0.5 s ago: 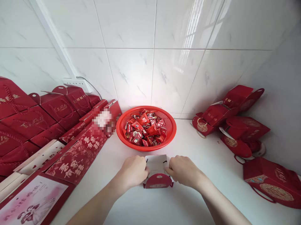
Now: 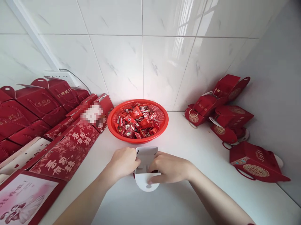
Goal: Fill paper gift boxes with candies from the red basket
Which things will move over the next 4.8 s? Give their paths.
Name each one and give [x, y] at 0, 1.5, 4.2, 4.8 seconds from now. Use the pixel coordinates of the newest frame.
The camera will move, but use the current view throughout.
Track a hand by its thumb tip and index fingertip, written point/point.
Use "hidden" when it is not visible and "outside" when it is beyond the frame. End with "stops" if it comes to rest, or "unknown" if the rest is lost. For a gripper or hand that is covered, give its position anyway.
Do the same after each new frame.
small red paper gift box with white interior: [147, 167] [148, 169] [139, 167] [139, 167]
left hand: [135, 159]/[131, 166] [139, 178]/[137, 184] unknown
right hand: [149, 184]/[154, 182] [147, 153]/[148, 157] unknown

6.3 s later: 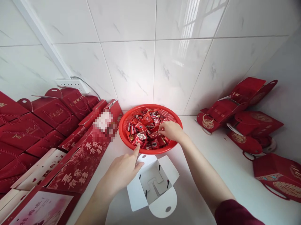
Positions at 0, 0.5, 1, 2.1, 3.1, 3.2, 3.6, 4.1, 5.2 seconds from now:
dark red patterned candy packet: [155, 133] [145, 144] [146, 146] [146, 140] [155, 131] hidden hidden hidden hidden
left hand: [141, 161]/[140, 147] [143, 143]/[145, 144] [146, 146]/[146, 146] [148, 146]/[149, 147] [145, 174]/[141, 168] [145, 173]/[142, 168] [148, 167]/[143, 168] [149, 147]/[146, 148] [134, 150]/[136, 144]
right hand: [159, 132]/[159, 134] [152, 140]/[152, 145] [150, 149]/[154, 150] [154, 141]/[153, 128] [161, 135]/[156, 137] [157, 135]/[152, 137] [154, 142]/[154, 141] [151, 143]/[148, 136] [146, 146]/[135, 142]

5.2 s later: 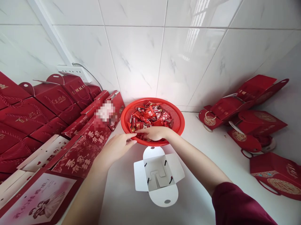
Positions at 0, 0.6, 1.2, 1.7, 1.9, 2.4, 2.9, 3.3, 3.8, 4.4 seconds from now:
red candy packet with gold emblem: hidden hidden [157, 124] [153, 134] [157, 145] [161, 161] [156, 171] [153, 178] [156, 174] [156, 174]
left hand: [136, 140]/[137, 134] [138, 141]/[138, 134] [143, 133]/[143, 136] [151, 141]/[149, 144] [154, 146]/[152, 148] [151, 156]/[149, 156] [144, 157]/[150, 154] [146, 154]/[151, 153] [147, 152]/[153, 150] [144, 149]/[153, 145]
right hand: [147, 137]/[136, 133] [150, 125]/[144, 118] [156, 122]/[159, 132] [154, 137]/[154, 134] [160, 147]/[157, 141] [164, 163]/[164, 161] unknown

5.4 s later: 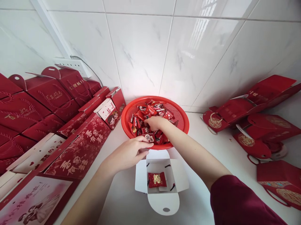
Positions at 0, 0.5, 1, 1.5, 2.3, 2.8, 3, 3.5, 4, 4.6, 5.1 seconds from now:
small orange-red wrapped candy: hidden [154, 126] [169, 127] [159, 117] hidden hidden hidden hidden hidden hidden hidden
red candy packet with white label: hidden hidden hidden hidden hidden hidden hidden hidden hidden [153, 132] [160, 148]
left hand: [149, 151]/[156, 147] [149, 150]/[155, 147] [150, 150]/[156, 146] [150, 150]/[156, 146] [149, 150]/[155, 147] [149, 150]/[156, 147] [149, 150]/[156, 147] [149, 150]/[155, 149] [148, 149]/[156, 148] [153, 143]/[150, 140] [157, 147]/[154, 152]
right hand: [153, 130]/[146, 127] [158, 123]/[157, 124] [173, 124]/[172, 126] [162, 119]/[159, 121] [145, 123]/[143, 121] [141, 124]/[135, 118] [141, 123]/[133, 112] [145, 110]/[144, 110] [134, 119]/[135, 114] [157, 138]/[154, 137] [167, 152]/[163, 144]

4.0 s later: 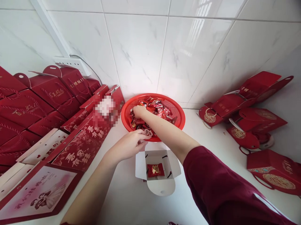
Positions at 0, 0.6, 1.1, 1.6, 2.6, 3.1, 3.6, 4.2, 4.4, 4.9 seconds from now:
red candy packet with white label: hidden [151, 125] [157, 139] [153, 158] hidden [152, 160] stops
left hand: [147, 142]/[154, 141] [151, 135]/[148, 133] [155, 138]/[152, 143] [147, 156]/[153, 154] [146, 157]/[154, 150] [146, 156]/[154, 153] [145, 157]/[155, 148] [144, 138]/[148, 136] stops
right hand: [133, 116]/[134, 111] [154, 130]/[152, 130] [163, 141]/[159, 135] [161, 161]/[160, 165] unknown

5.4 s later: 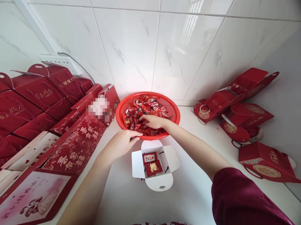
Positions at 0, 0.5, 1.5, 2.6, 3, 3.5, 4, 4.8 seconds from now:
left hand: [138, 137]/[144, 135] [139, 138]/[144, 136] [140, 141]/[142, 136] [150, 186]/[150, 162] [151, 181]/[149, 153] [149, 180]/[156, 159] [147, 171]/[157, 157] [159, 182]/[159, 154]
right hand: [147, 123]/[139, 121] [148, 130]/[146, 129] [165, 151]/[162, 155] [170, 176]/[170, 156] [168, 169]/[173, 145] [167, 173]/[164, 167] [167, 170]/[162, 166] [166, 182]/[159, 171]

